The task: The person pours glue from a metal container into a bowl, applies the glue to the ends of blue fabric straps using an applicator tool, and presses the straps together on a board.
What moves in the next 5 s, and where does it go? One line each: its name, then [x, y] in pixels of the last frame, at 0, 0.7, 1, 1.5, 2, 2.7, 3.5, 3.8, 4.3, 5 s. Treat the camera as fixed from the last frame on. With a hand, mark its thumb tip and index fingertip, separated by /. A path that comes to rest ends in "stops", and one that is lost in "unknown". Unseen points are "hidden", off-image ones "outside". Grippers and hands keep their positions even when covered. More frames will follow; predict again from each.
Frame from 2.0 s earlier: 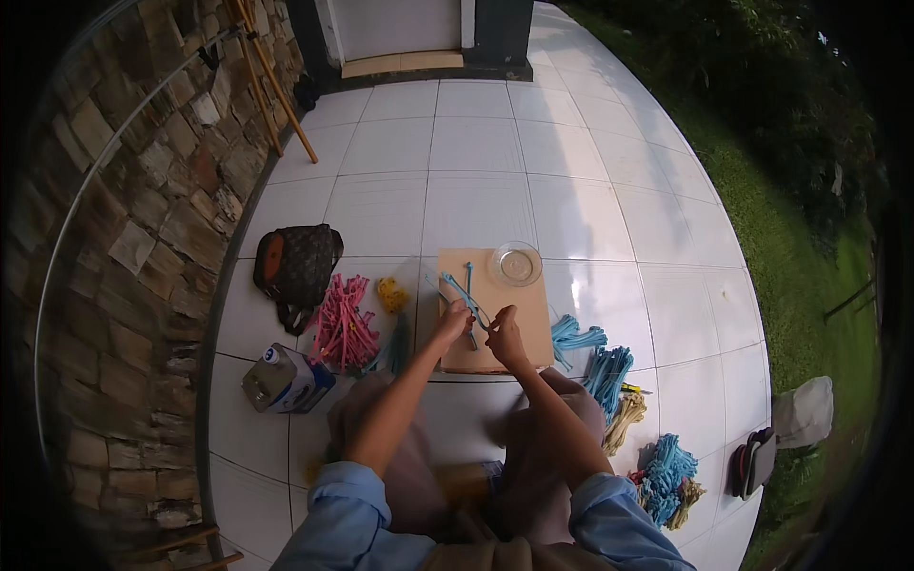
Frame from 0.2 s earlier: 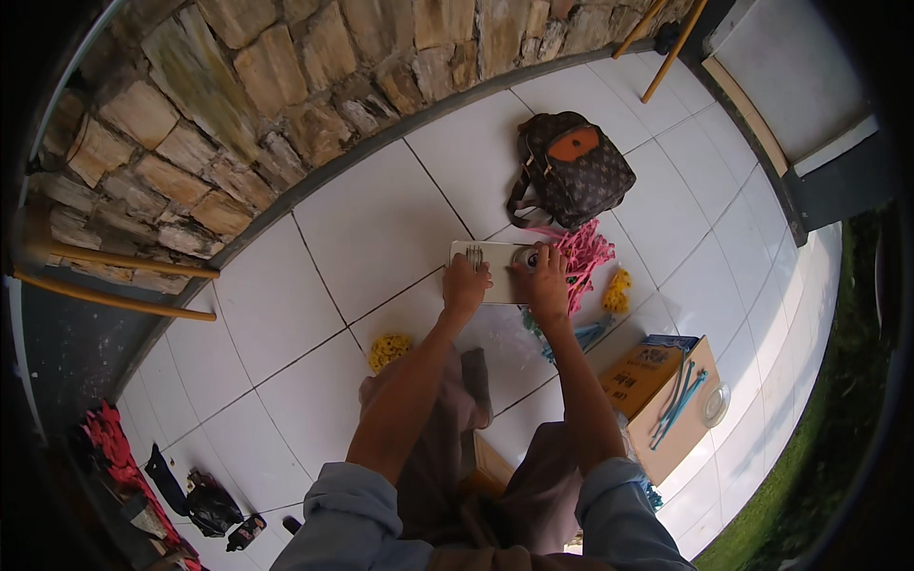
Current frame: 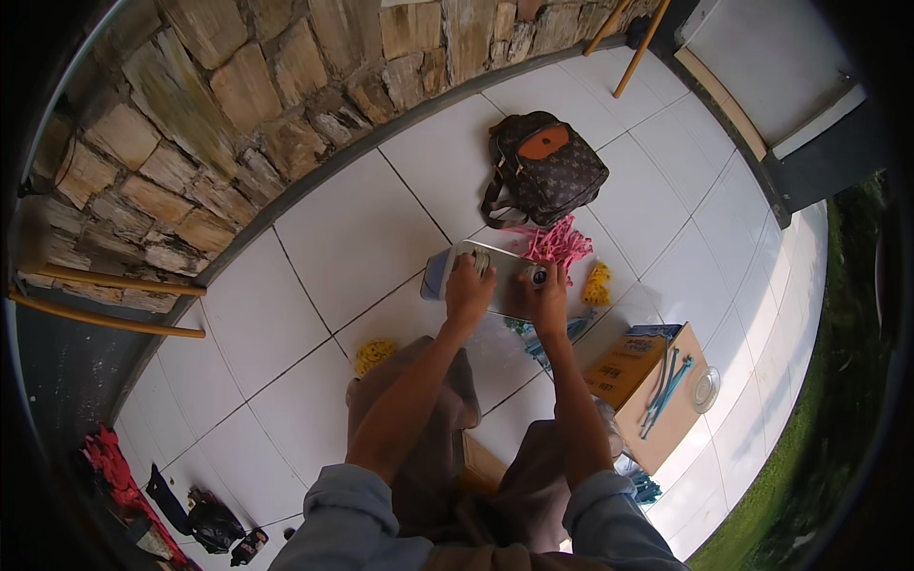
blue and white metal glue can: [483, 283] [586, 312] [632, 333] [638, 346] [642, 357] [664, 358] [711, 388] [722, 401] [730, 372] [745, 362]
small round can cap: [540, 276] [699, 349] [659, 400] [678, 368] hidden hidden hidden hidden hidden hidden
left hand: [494, 269]/[478, 269] [585, 284]/[571, 284] [628, 298]/[613, 301] [639, 303]/[621, 304] [639, 312]/[623, 319] [670, 306]/[653, 312] [661, 359]/[647, 277] [680, 385]/[682, 308] [726, 374]/[770, 313] [745, 380]/[775, 337]
right hand: [522, 277]/[541, 264] [676, 351]/[699, 331] [638, 397]/[666, 380] [620, 386]/[667, 359] [617, 394]/[650, 372] [612, 375]/[695, 348] [701, 414]/[752, 398] [714, 430]/[752, 405] [711, 388]/[694, 369] [716, 394]/[694, 356]

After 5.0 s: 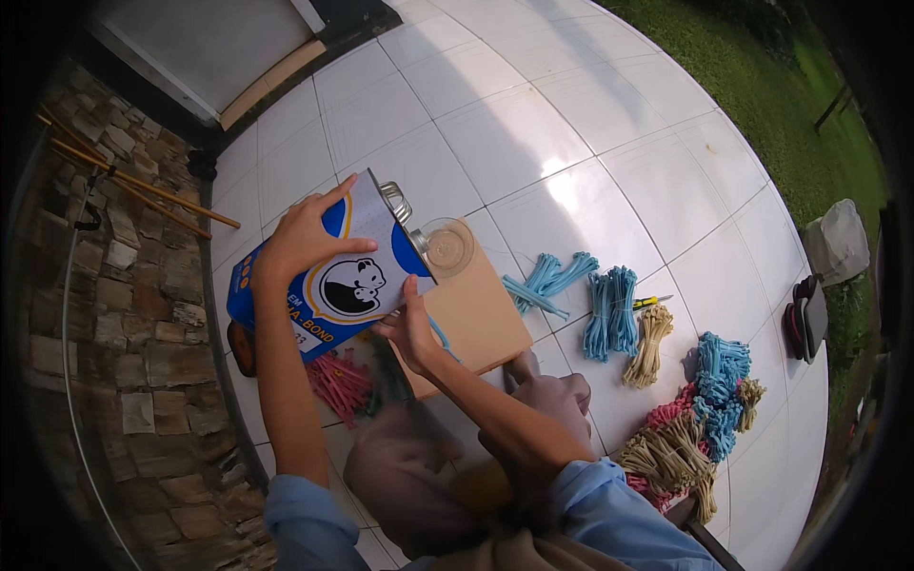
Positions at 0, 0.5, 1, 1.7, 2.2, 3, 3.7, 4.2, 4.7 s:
blue and white metal glue can: [334, 274] [355, 262] [353, 263] [351, 261] [348, 253] [347, 252] [345, 254] [349, 260] [358, 272]
left hand: [374, 254]/[349, 176] [393, 238]/[374, 170] [393, 236]/[375, 176] [393, 232]/[374, 173] [396, 223]/[377, 163] [386, 221]/[367, 163] [387, 218]/[367, 158] [384, 225]/[366, 169] [379, 237]/[364, 182]

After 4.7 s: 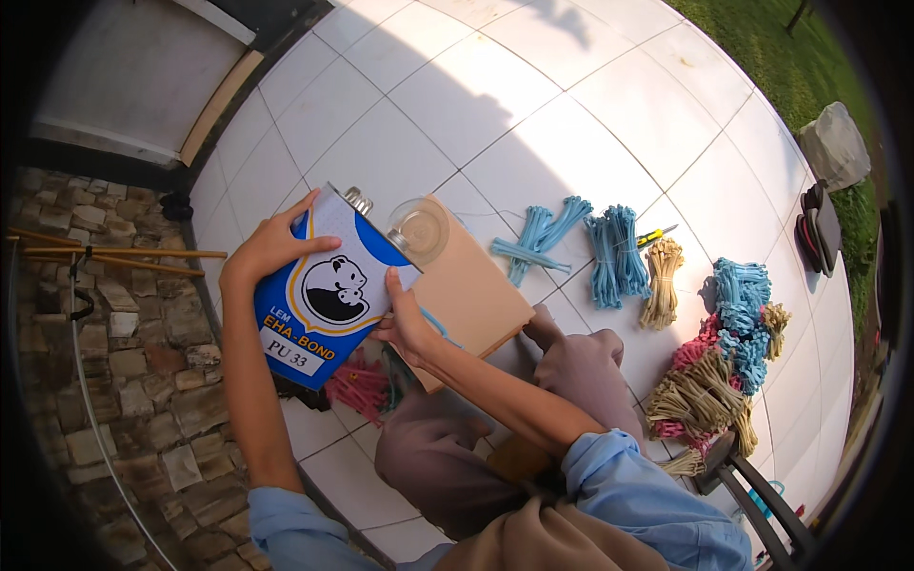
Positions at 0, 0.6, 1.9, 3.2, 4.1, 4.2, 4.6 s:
blue and white metal glue can: [331, 287] [328, 289] [324, 309] [351, 459] stops
left hand: [339, 248]/[313, 191] [335, 249]/[307, 194] [351, 372]/[295, 355] [376, 471]/[346, 486] [253, 414]/[253, 399] [284, 360]/[284, 350] [400, 325]/[398, 314]
right hand: [392, 264]/[377, 277] [389, 264]/[376, 276] [352, 309]/[363, 252] [345, 443]/[340, 428] [277, 321]/[276, 319] [336, 301]/[330, 298] [418, 313]/[415, 313]

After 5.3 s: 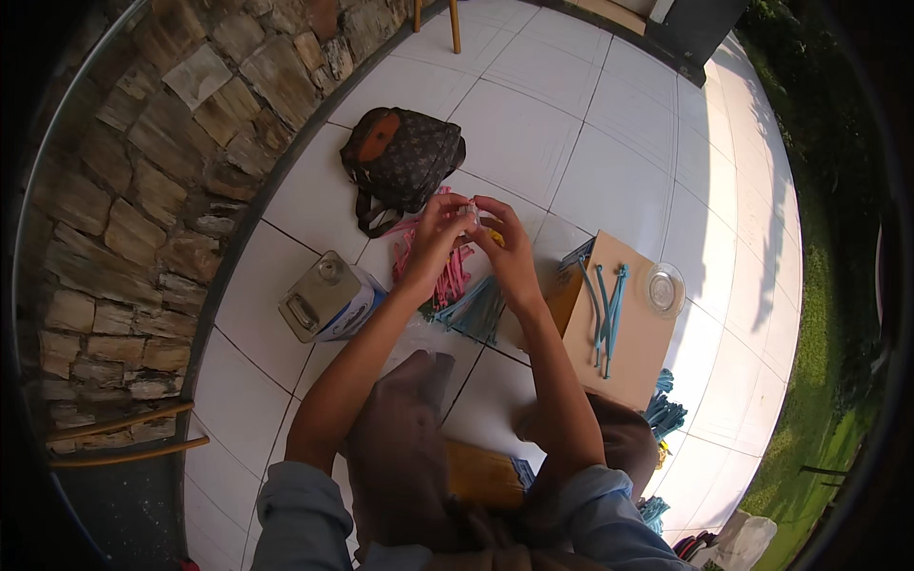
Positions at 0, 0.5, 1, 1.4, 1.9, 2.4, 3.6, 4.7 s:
small round can cap: [470, 217] [360, 239] [334, 267] [336, 272] [332, 270] stops
blue V-shaped strap: [615, 311] [615, 311] [615, 311] [615, 311] [615, 311] [615, 311] [620, 295] [688, 363]
left hand: [468, 213]/[464, 202] [326, 285]/[311, 271] [353, 309]/[328, 267] [355, 309]/[332, 271] [337, 220]/[338, 214] [590, 278]/[583, 269] [619, 313]/[612, 300] [660, 342]/[651, 340]
right hand: [472, 224]/[478, 202] [364, 250]/[363, 223] [349, 274]/[338, 256] [353, 277]/[343, 262] [384, 279]/[375, 235] [691, 315]/[682, 305] [642, 336]/[644, 324] [739, 390]/[761, 360]

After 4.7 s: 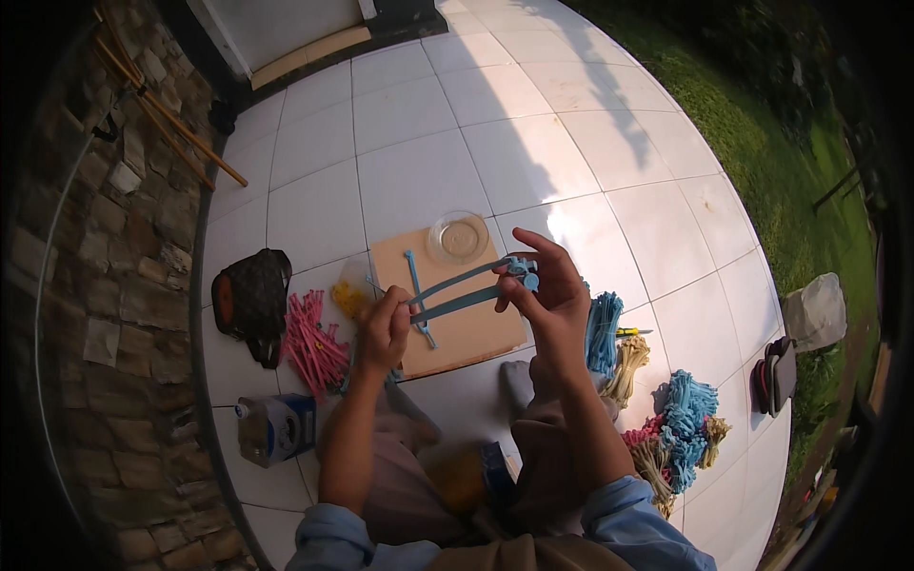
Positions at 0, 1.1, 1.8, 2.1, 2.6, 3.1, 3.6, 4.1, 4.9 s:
blue V-shaped strap: [450, 297] [452, 275] [445, 308] [534, 268] [515, 279] stops
left hand: [406, 304]/[407, 306] [434, 278]/[444, 274] [331, 269]/[369, 263] [407, 259]/[401, 250] [435, 303]/[437, 297] [474, 295]/[472, 284] [470, 294]/[471, 284] stops
right hand: [501, 281]/[514, 228] [458, 275]/[451, 246] [481, 319]/[453, 285] [547, 255]/[533, 239] [520, 281]/[519, 247] [514, 283]/[503, 247] [516, 282]/[516, 231] [513, 283]/[523, 227] [511, 274]/[518, 222]

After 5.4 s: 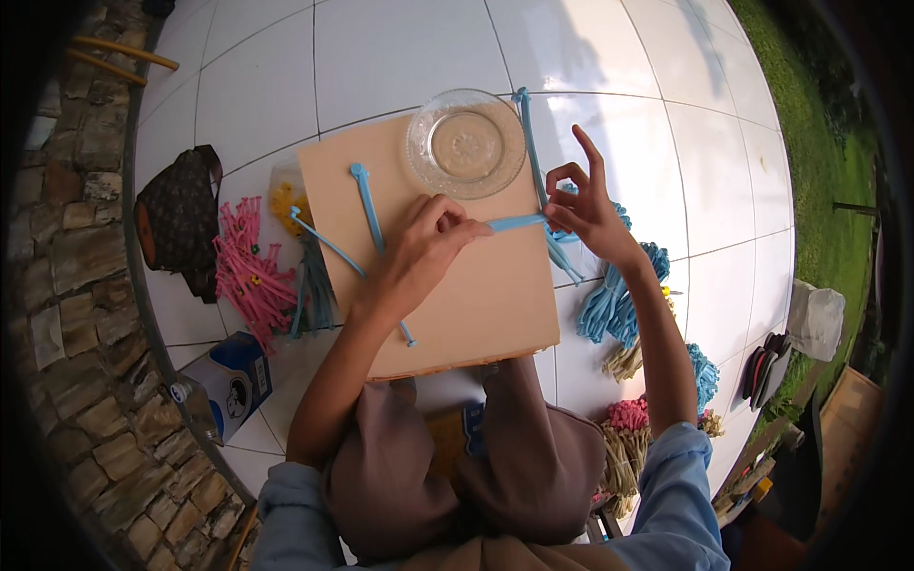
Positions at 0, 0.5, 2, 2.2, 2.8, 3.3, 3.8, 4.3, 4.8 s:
blue V-shaped strap: [541, 218] [539, 218] [532, 220] [527, 223] [531, 220] [564, 237] [346, 569] [296, 277] hidden
left hand: [468, 241]/[483, 227] [466, 242]/[492, 230] [475, 239]/[495, 227] [472, 239]/[492, 228] [468, 238]/[491, 225] [489, 245]/[488, 239] [203, 519]/[153, 443] [291, 266]/[302, 254] [281, 234]/[270, 220]
right hand: [545, 208]/[572, 130] [550, 214]/[557, 139] [556, 208]/[519, 176] [557, 219]/[523, 215] [552, 219]/[526, 206] [577, 229]/[610, 209] unknown

